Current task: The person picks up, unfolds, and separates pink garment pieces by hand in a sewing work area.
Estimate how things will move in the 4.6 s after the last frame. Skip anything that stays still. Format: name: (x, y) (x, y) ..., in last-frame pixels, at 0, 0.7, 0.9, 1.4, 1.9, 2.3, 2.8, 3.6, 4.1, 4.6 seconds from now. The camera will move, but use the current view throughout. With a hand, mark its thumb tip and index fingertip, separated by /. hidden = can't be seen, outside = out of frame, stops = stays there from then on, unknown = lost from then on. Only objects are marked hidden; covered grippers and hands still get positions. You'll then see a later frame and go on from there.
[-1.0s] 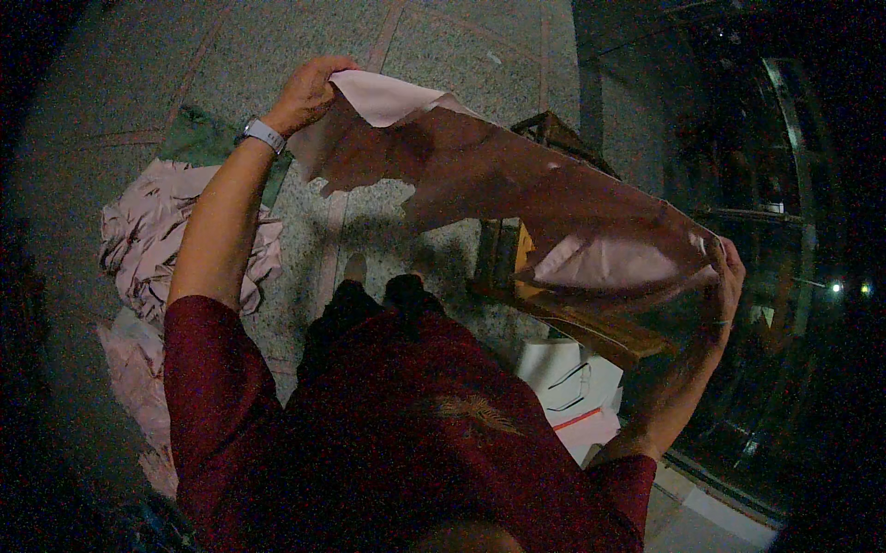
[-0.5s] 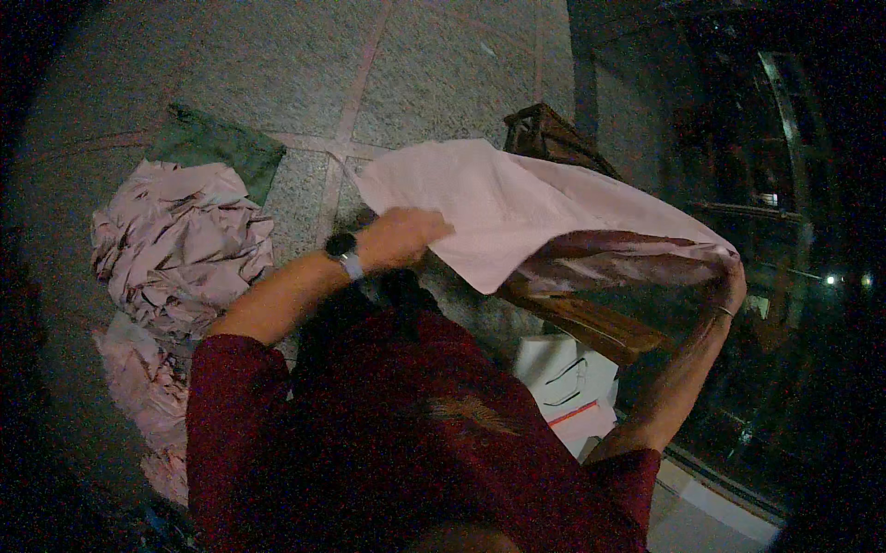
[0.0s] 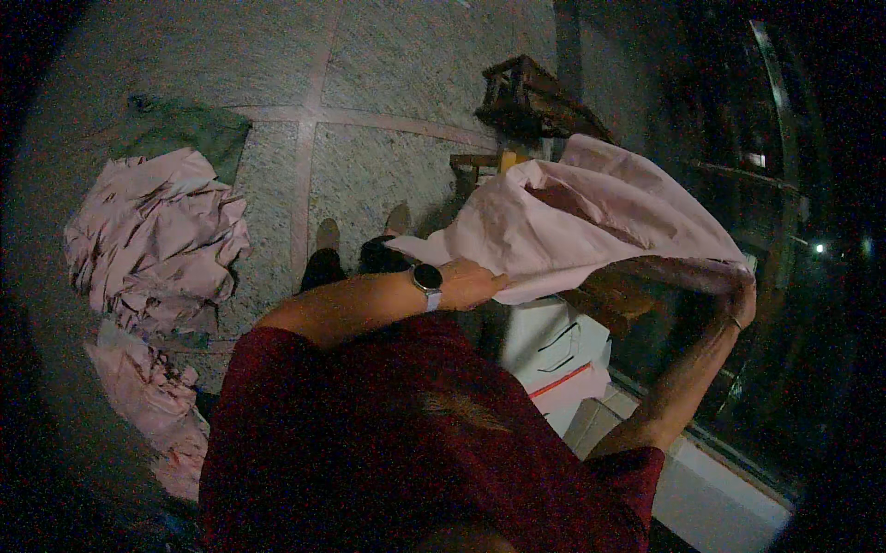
pink fabric garment piece: (581, 221) (561, 280) (552, 265) (609, 228) (570, 208) (533, 249) (544, 260) (519, 240) (478, 188) (331, 142)
left hand: (484, 292)/(502, 282) (451, 328)/(479, 322) (426, 317)/(453, 314) (459, 269)/(485, 236) (484, 259)/(488, 245) (493, 384)/(514, 371) (497, 393)/(522, 378) (501, 389)/(527, 370) (498, 290)/(506, 274) (418, 140)/(395, 108)
right hand: (744, 274)/(737, 261) (745, 350)/(735, 342) (736, 324)/(727, 315) (757, 304)/(755, 287) (722, 285)/(722, 269) (692, 244)/(690, 228) (673, 237)/(665, 214) (666, 220)/(661, 193) (656, 167)/(647, 147) (414, 92)/(405, 93)

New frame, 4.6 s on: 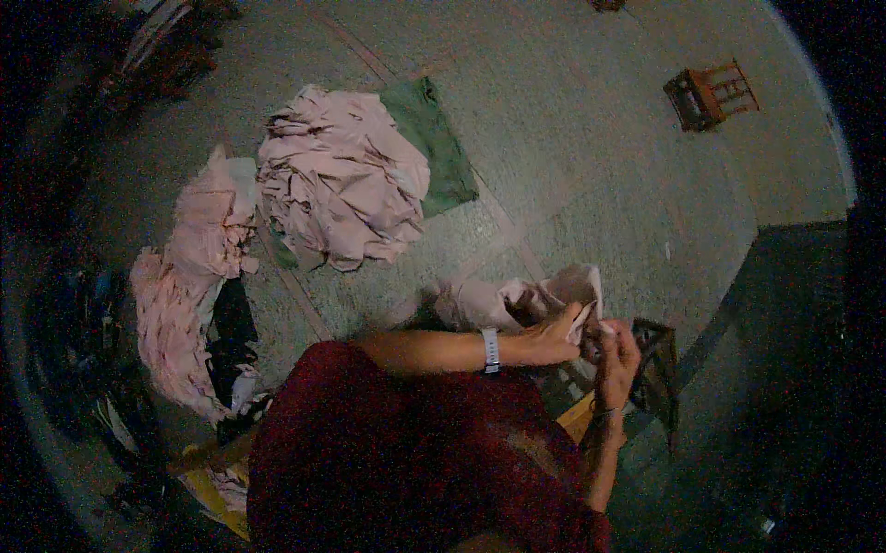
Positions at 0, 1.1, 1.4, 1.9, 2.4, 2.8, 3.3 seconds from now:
pink fabric garment piece: (533, 300) (401, 110) (264, 20) (261, 110) hidden hidden hidden
left hand: (575, 355)/(582, 321) (368, 76)/(366, 67) (221, 3)/(216, 1) (294, 146)/(288, 146) (391, 218)/(393, 216) (318, 235)/(320, 236) (380, 200)/(381, 205)
right hand: (608, 331)/(602, 325) (525, 198)/(519, 195) (516, 196)/(511, 191) (536, 227)/(526, 228) (523, 267)/(521, 267) (471, 386)/(472, 391) (514, 306)/(514, 313)

